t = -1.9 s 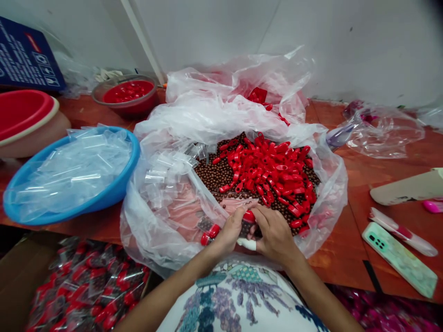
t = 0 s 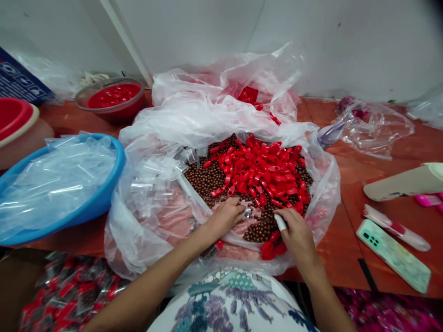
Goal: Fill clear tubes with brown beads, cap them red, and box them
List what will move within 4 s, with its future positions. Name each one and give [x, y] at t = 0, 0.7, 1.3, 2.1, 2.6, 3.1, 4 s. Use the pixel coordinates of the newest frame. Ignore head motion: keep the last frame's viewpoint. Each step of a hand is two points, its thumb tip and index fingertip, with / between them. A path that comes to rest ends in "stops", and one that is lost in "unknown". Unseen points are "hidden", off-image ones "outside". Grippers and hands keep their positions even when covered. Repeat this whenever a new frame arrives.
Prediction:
clear plastic tube: [246, 213] [263, 219] [252, 212] [239, 218] [240, 221] [240, 221] [232, 229]
red plastic cap: hidden hidden hidden [258, 206] [258, 204] [248, 206] [235, 215]
left hand: [246, 215]/[247, 213] [266, 227]/[269, 216] [258, 220]/[255, 208] [237, 222]/[243, 210] [239, 228]/[247, 217] [241, 229]/[248, 217] [223, 208]/[241, 216]
right hand: [283, 223]/[274, 212] [290, 221]/[281, 211] [280, 216]/[269, 205] [260, 212]/[258, 202] [254, 220]/[256, 206] [253, 217]/[249, 201] [251, 232]/[243, 215]

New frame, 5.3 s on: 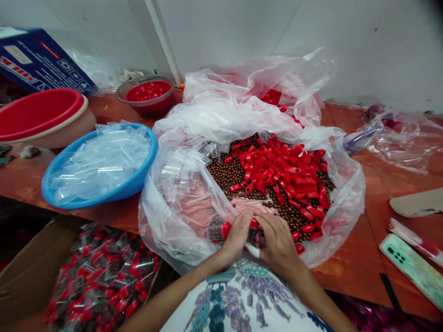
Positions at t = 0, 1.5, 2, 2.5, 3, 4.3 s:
bunch of red-capped bead tubes: [219, 230] [234, 246] [144, 254] hidden hidden hidden
left hand: [254, 214]/[262, 216] [235, 257]/[237, 226] [129, 293]/[123, 244] [68, 257]/[59, 258] [146, 217]/[157, 212] [226, 196]/[229, 194]

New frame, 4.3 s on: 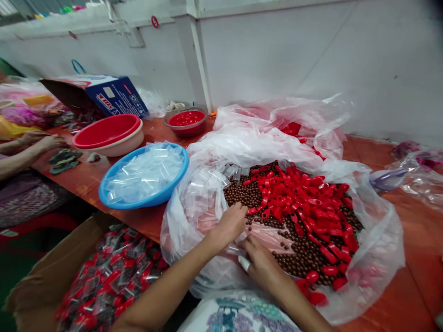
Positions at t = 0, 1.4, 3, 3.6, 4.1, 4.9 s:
clear plastic tube: hidden hidden [276, 234] [298, 244] [277, 238] [244, 222]
left hand: [244, 218]/[247, 216] [228, 194]/[233, 193] [275, 235]/[274, 229] [300, 249]/[291, 230] [279, 240]/[266, 215] [246, 226]/[244, 217]
right hand: [246, 259]/[236, 247] [270, 248]/[269, 235] unknown

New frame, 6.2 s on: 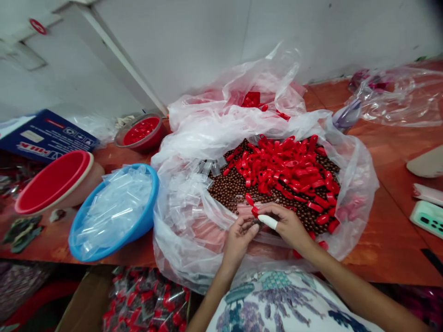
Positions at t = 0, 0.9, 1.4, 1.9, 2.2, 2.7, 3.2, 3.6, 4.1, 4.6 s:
clear plastic tube: [248, 222] [261, 229] [260, 235] [259, 246] [251, 247] stops
red plastic cap: [253, 207] [251, 214] [257, 221] [258, 233] [240, 243] [240, 243] [240, 243] [240, 243] hidden hidden
clear plastic tube: hidden hidden hidden hidden hidden [227, 205] [255, 199] [272, 202] [273, 203] [259, 212]
left hand: [258, 227]/[255, 218] [245, 211]/[260, 215] [255, 212]/[267, 216] [246, 220]/[254, 218] [202, 216]/[204, 208] [226, 207]/[226, 193] [258, 202]/[255, 196] [274, 203]/[273, 197] [276, 205]/[272, 198] [261, 217]/[259, 206]
right hand: [262, 220]/[256, 212] [263, 237]/[257, 215] [265, 242]/[261, 214] [265, 248]/[252, 226] [256, 264]/[242, 235] [287, 224]/[269, 214] [304, 219]/[290, 207] [305, 218]/[290, 206] [305, 218]/[289, 208] [291, 213]/[280, 200]

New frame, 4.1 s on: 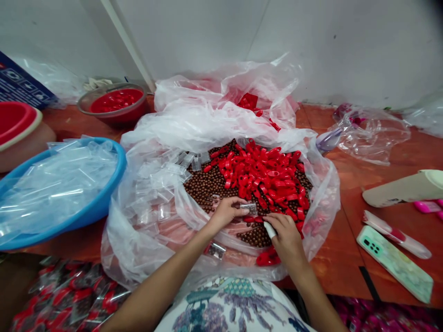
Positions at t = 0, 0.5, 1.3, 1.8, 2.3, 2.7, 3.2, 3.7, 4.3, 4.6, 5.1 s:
clear plastic tube: [248, 209] [233, 217] [238, 223] [237, 224] [241, 226] [241, 232] [233, 240] [230, 249] [215, 256] stops
red plastic cap: hidden [254, 209] [246, 213] [242, 213] [241, 214] [241, 218] [232, 226] [231, 234] [205, 248] stops
clear plastic tube: hidden hidden hidden hidden hidden hidden hidden hidden hidden [165, 203] [238, 211]
left hand: [250, 212]/[248, 204] [234, 223]/[234, 211] [241, 234]/[239, 223] [240, 233]/[237, 223] [240, 232]/[237, 222] [231, 219]/[241, 222] [232, 218]/[243, 230] [227, 224]/[234, 231] [169, 215]/[170, 204] [175, 206]/[176, 193] [239, 215]/[245, 210]
right hand: [275, 229]/[263, 217] [263, 222]/[255, 208] [254, 222]/[248, 213] [248, 231]/[244, 213] [238, 239]/[243, 212] [240, 239]/[242, 217] [237, 248]/[239, 222] [232, 258]/[229, 229] [233, 243]/[223, 229] [243, 241]/[228, 232] [272, 240]/[259, 230]

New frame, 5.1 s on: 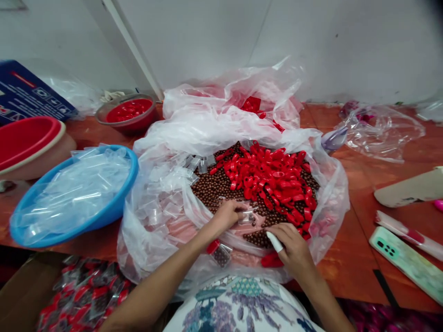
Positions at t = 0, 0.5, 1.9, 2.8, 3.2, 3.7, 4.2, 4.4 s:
clear plastic tube: [244, 212] [265, 215] [252, 217] [237, 222] [236, 224] [236, 224] [242, 231] [242, 232]
left hand: [245, 216]/[251, 211] [265, 216]/[270, 211] [253, 218]/[254, 208] [238, 224]/[242, 211] [241, 225]/[243, 213] [239, 226]/[243, 216] [243, 230]/[246, 218] [245, 232]/[246, 220]
right hand: [278, 240]/[265, 230] [295, 231]/[286, 221] [274, 209]/[266, 201] [255, 222]/[246, 208] [253, 227]/[242, 212] [256, 230]/[242, 214] [242, 236]/[242, 214] [248, 236]/[243, 215]

